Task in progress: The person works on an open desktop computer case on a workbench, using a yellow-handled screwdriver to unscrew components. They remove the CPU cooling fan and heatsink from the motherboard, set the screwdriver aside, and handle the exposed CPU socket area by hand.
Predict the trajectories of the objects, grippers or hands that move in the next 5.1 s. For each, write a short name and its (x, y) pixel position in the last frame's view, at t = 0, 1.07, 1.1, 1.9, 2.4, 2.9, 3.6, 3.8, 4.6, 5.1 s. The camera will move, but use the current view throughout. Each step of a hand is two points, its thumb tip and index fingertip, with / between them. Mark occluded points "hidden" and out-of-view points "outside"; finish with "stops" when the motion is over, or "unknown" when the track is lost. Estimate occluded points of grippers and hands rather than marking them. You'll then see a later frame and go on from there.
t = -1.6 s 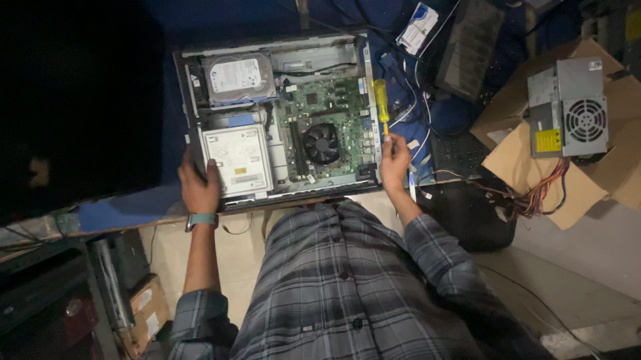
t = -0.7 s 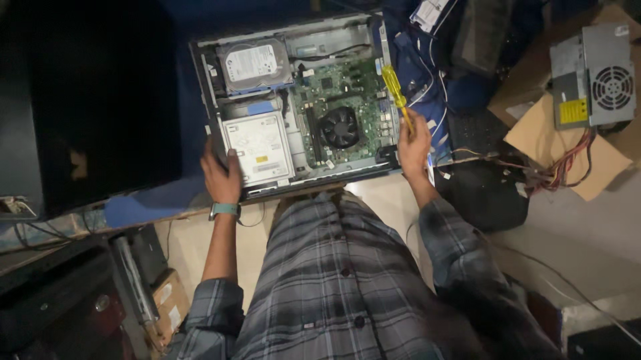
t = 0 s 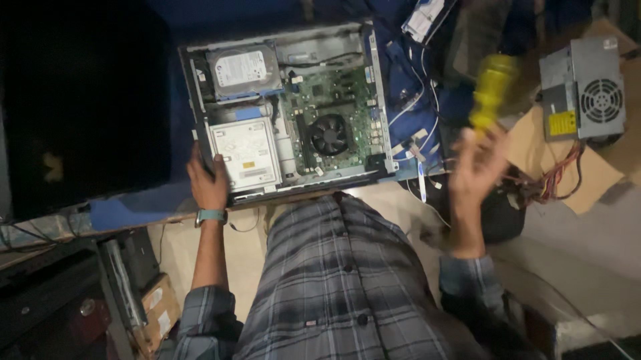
yellow-handled screwdriver: (480, 124) (395, 132) (396, 132) (493, 153) (423, 147) (413, 154) (415, 156) (411, 157) (389, 167) (373, 156)
left hand: (219, 159)/(196, 144) (212, 159)/(192, 145) (212, 159)/(192, 145) (211, 161)/(190, 147) (212, 162)/(191, 147) (210, 163)/(191, 149) (210, 164)/(189, 149) (211, 165)/(190, 150) (360, 164)/(360, 155) (368, 165)/(372, 149)
right hand: (467, 132)/(479, 123) (391, 135)/(394, 134) (392, 135)/(394, 133) (495, 148)/(463, 162) (420, 136)/(406, 155) (406, 146)/(399, 162) (410, 150)/(400, 164) (403, 153)/(398, 168) (371, 167)/(374, 154) (399, 150)/(395, 170)

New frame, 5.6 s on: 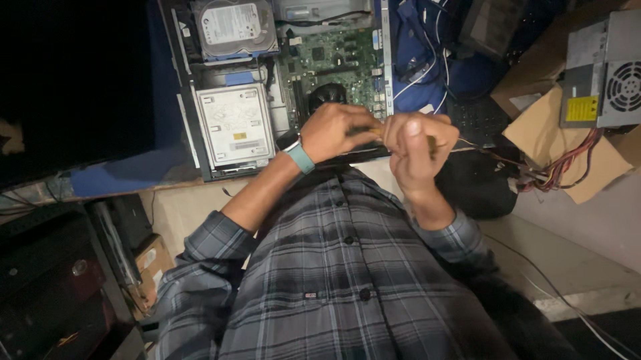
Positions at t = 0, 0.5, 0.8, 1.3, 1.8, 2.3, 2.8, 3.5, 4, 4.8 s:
yellow-handled screwdriver: (381, 131) (381, 128) (380, 138) (396, 129) (390, 121) (390, 135) (388, 132) (395, 121) (385, 127) (395, 131)
right hand: (412, 121)/(402, 153) (407, 127)/(404, 135) (385, 135)/(399, 149) (413, 120)/(428, 122) (409, 106)/(408, 116) (404, 135)/(419, 151) (404, 126)/(413, 147) (421, 106)/(428, 114) (399, 107)/(414, 124) (414, 152)/(433, 145)

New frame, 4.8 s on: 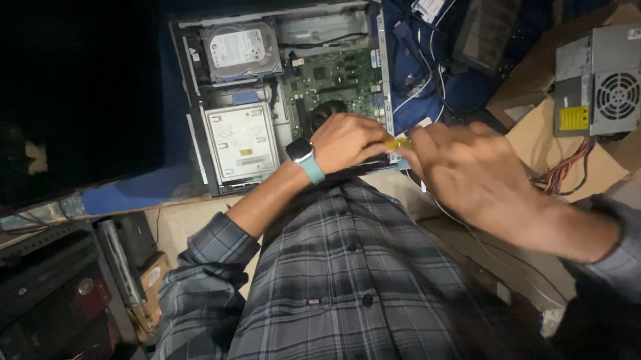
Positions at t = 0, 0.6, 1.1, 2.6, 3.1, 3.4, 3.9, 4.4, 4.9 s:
yellow-handled screwdriver: (395, 144) (385, 130) hidden hidden (408, 153) (415, 146) (396, 145) (387, 146) (396, 147)
left hand: (390, 152)/(386, 142) (381, 141)/(377, 133) (403, 149)/(394, 148) (407, 172)/(419, 150) (403, 170)/(419, 147) (398, 153)/(402, 143) (402, 153)/(394, 150) (380, 156)/(381, 150) (382, 152)/(375, 141)
right hand: (414, 164)/(433, 156) (387, 148)/(400, 118) (397, 131)/(403, 161) (399, 157)/(408, 168) (383, 141)/(397, 157) (399, 138)/(408, 147) (420, 144)/(413, 152) (407, 150)/(407, 162) (400, 149)/(421, 134)

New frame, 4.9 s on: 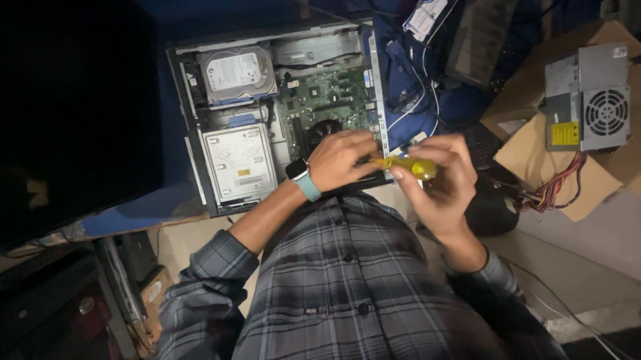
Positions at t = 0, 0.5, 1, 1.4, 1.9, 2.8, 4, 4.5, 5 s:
yellow-handled screwdriver: (392, 163) (384, 165) (398, 165) (388, 168) (398, 168) (388, 164) (388, 157) (396, 161) (452, 154)
left hand: (378, 167)/(371, 156) (370, 168)/(381, 159) (385, 167)/(378, 155) (374, 170)/(379, 162) (384, 169)/(377, 155) (375, 169)/(378, 159) (375, 165)/(381, 148) (380, 167)/(375, 152) (374, 115)/(378, 109)
right hand: (395, 167)/(415, 153) (402, 181)/(404, 157) (404, 170)/(437, 157) (400, 184)/(429, 156) (402, 173)/(446, 158) (408, 180)/(430, 158) (403, 167)/(424, 144) (400, 165)/(423, 135) (483, 160)/(495, 138)

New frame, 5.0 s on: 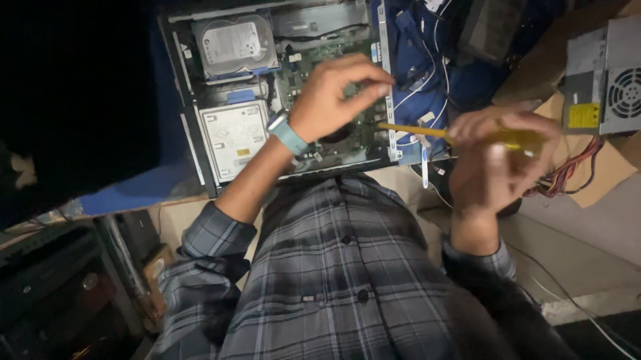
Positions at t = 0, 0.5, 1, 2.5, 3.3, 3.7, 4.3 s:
yellow-handled screwdriver: (463, 135) (422, 127) (400, 121) (363, 120) (387, 110) (388, 92) (378, 97)
left hand: (381, 92)/(386, 86) (304, 130)/(307, 126) (300, 136)/(302, 131) (344, 122)/(342, 113) (357, 111)/(352, 101) (361, 102)/(359, 93) (364, 102)/(362, 95)
right hand: (496, 142)/(510, 118) (487, 168)/(445, 143) (455, 151)/(419, 150) (352, 120)/(367, 121) (386, 95)/(395, 103) (375, 67)/(383, 83) (394, 78)/(396, 88)

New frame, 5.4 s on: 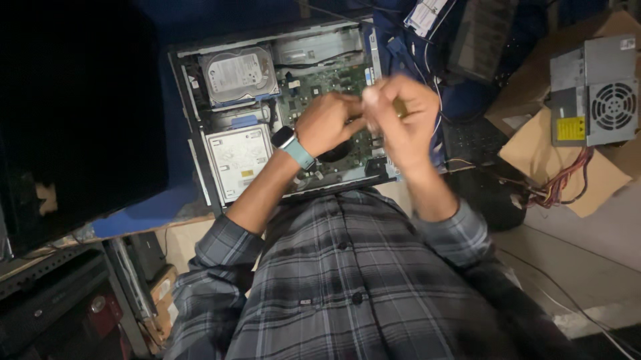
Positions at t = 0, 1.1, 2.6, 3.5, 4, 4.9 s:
yellow-handled screwdriver: (386, 109) (376, 123) (382, 125) (377, 111) (379, 110) (384, 107)
left hand: (371, 125)/(370, 117) (374, 122)/(373, 115) (381, 124)/(368, 126) (380, 112)/(373, 112) (377, 134)/(371, 128) (376, 120)/(386, 91)
right hand: (373, 92)/(379, 114) (350, 101)/(371, 110) (363, 120)/(386, 111) (364, 103)/(378, 94) (366, 114)/(376, 141) (395, 109)/(403, 91)

